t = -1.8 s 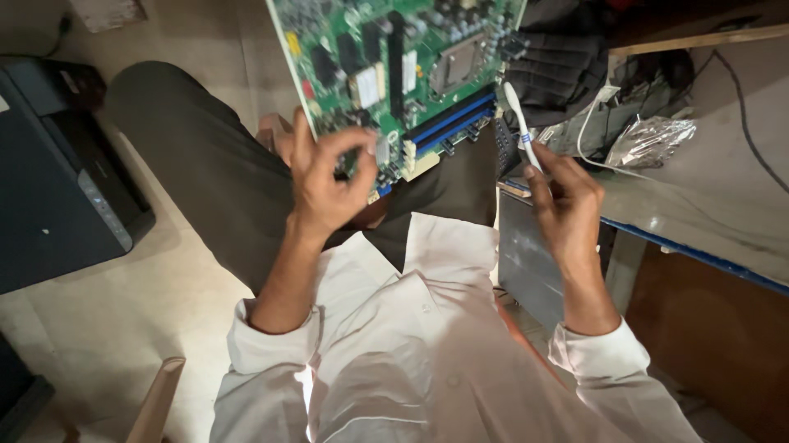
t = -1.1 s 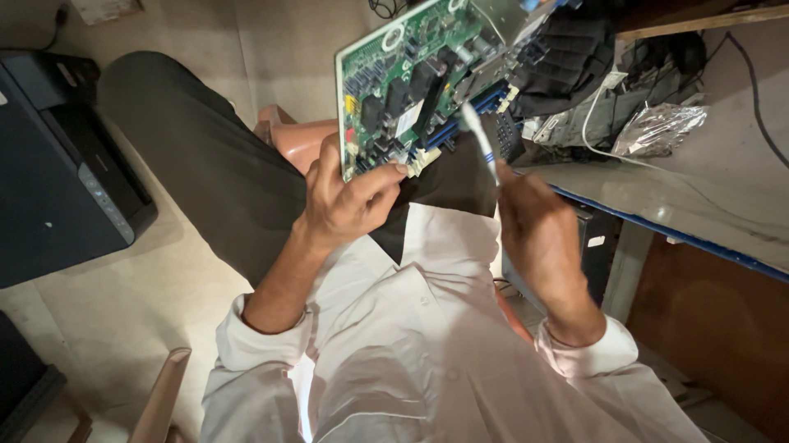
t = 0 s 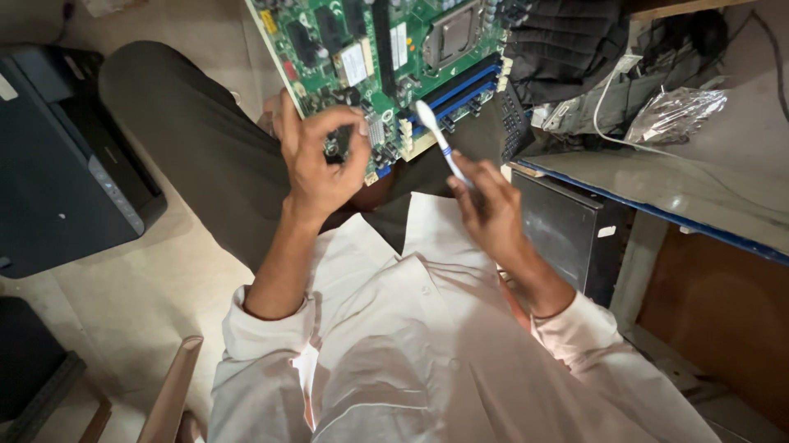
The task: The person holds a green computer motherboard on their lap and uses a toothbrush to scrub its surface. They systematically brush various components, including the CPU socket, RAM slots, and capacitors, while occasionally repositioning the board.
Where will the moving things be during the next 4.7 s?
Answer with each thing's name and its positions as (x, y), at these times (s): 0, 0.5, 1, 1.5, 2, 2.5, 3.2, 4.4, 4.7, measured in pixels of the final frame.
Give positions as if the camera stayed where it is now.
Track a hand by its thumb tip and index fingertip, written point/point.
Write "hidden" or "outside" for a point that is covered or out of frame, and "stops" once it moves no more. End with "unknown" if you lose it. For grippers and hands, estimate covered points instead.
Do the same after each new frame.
green computer motherboard: (388, 55) (367, 47) stops
white and blue toothbrush: (446, 151) (419, 137) (422, 136) (419, 141) (439, 137) (452, 130) (449, 128) (493, 105) (490, 105)
left hand: (358, 124)/(350, 115) (327, 88)/(309, 65) (325, 81)/(310, 49) (322, 80)/(305, 41) (320, 78)/(297, 31) (323, 76)/(304, 33) (321, 74)/(303, 36) (320, 76)/(302, 42) (320, 75)/(304, 43)
right hand: (458, 176)/(463, 151) (437, 165)/(436, 137) (442, 164)/(440, 137) (438, 167)/(437, 140) (447, 168)/(449, 142) (451, 160)/(454, 137) (463, 155)/(466, 133) (494, 135)/(497, 114) (495, 135)/(496, 117)

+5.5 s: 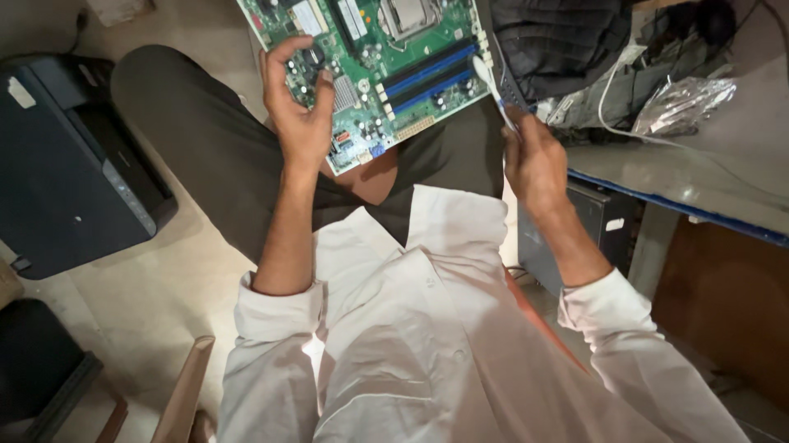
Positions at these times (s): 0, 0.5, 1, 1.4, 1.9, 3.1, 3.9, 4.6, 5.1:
white and blue toothbrush: (501, 105) (493, 100) (481, 88) (454, 100) (433, 128) (521, 19) (346, 146) (464, 99) (508, 27)
left hand: (323, 76)/(307, 44) (324, 76)/(310, 51) (325, 76)/(312, 56) (323, 75)/(312, 62) (323, 74)/(312, 62) (318, 71)/(306, 59) (322, 73)/(310, 63) stops
right hand: (503, 134)/(505, 113) (502, 128)/(500, 106) (497, 114)/(495, 90) (458, 134)/(459, 109) (446, 160)/(448, 137) (481, 16)/(504, 16) (368, 148)/(378, 77) (457, 103)/(458, 96) (480, 37)/(485, 41)

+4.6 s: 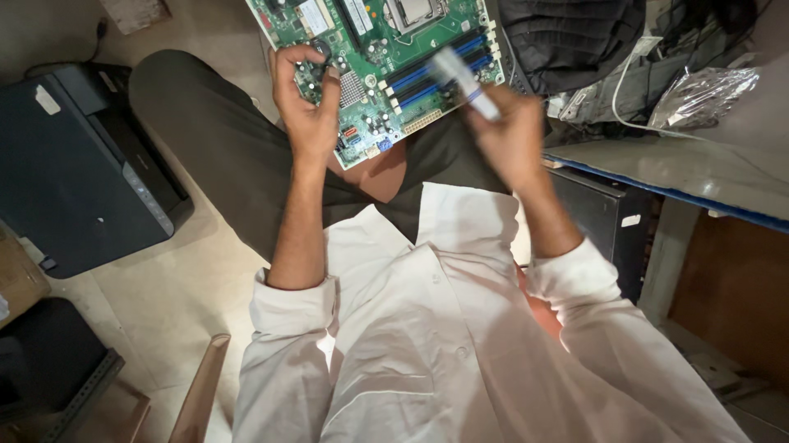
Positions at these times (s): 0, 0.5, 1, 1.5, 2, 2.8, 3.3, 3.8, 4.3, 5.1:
white and blue toothbrush: (473, 95) (517, 21) (467, 89) (383, 141) (511, 46) (524, 13) (417, 129) (382, 145) (384, 161) (379, 154)
right hand: (466, 99)/(467, 92) (489, 32)/(494, 36) (444, 104)/(449, 74) (402, 149)/(398, 89) (473, 67)/(480, 57) (492, 40)/(484, 40) (431, 130)/(423, 99) (397, 153)/(386, 103) (400, 167)/(390, 111) (400, 165)/(383, 113)

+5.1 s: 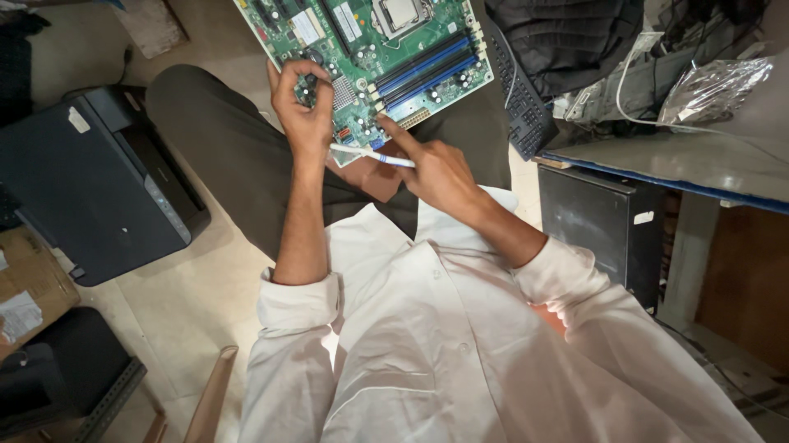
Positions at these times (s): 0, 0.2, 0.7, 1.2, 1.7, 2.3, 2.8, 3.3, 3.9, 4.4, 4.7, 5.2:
white and blue toothbrush: (383, 159) (503, 80) (517, 26) (525, 93) (392, 133) (416, 66) (406, 64) (395, 63) (383, 69) (383, 73) (386, 78) (510, 23)
right hand: (404, 169)/(386, 118) (470, 96)/(468, 86) (490, 52)/(494, 59) (492, 103)/(491, 106) (404, 140)/(393, 113) (433, 72)/(420, 56) (428, 82)/(420, 53) (377, 100)/(407, 87) (387, 101)/(409, 90) (392, 105)/(406, 92) (403, 115)/(407, 97) (472, 50)/(493, 21)

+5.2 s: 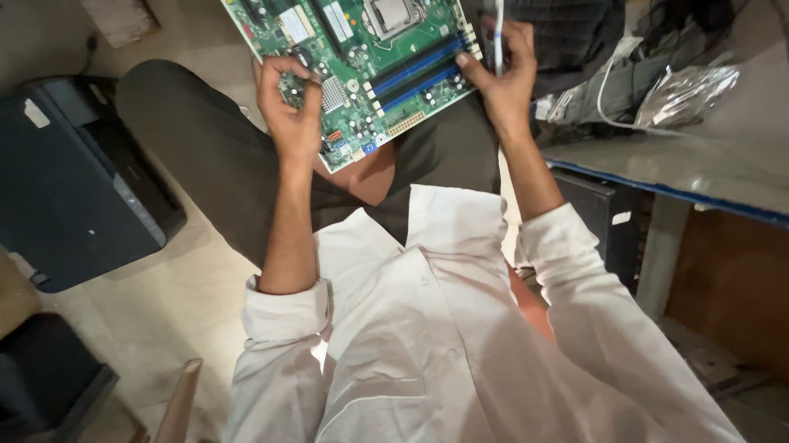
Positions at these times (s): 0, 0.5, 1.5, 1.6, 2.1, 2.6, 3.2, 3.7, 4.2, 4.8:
white and blue toothbrush: (498, 25) (477, 25) (478, 49) (478, 50) (468, 96) (450, 113) (458, 109) (536, 55) (485, 16) (492, 20)
right hand: (460, 51)/(481, 22) (444, 50)/(460, 25) (451, 65)/(468, 64) (453, 64)/(471, 62) (483, 121)/(479, 104) (490, 147)/(466, 120) (500, 140)/(479, 113) (522, 90)/(522, 73) (468, 38)/(474, 55) (471, 18)/(468, 37)

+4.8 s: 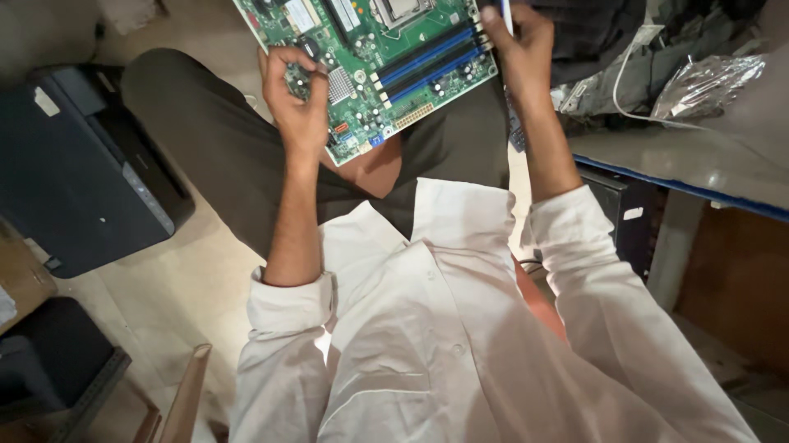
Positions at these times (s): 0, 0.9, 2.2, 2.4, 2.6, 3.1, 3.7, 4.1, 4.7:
white and blue toothbrush: (505, 6) (495, 64) (492, 56) (491, 45) (512, 88) (496, 17) (356, 90) (349, 105) (371, 158)
right hand: (484, 5)/(480, 25) (512, 87)/(513, 77) (507, 83)/(511, 77) (507, 76)/(511, 72) (526, 110)/(530, 105) (520, 41)/(522, 38) (387, 104)/(375, 64) (373, 114)/(367, 73) (386, 146)/(388, 93)

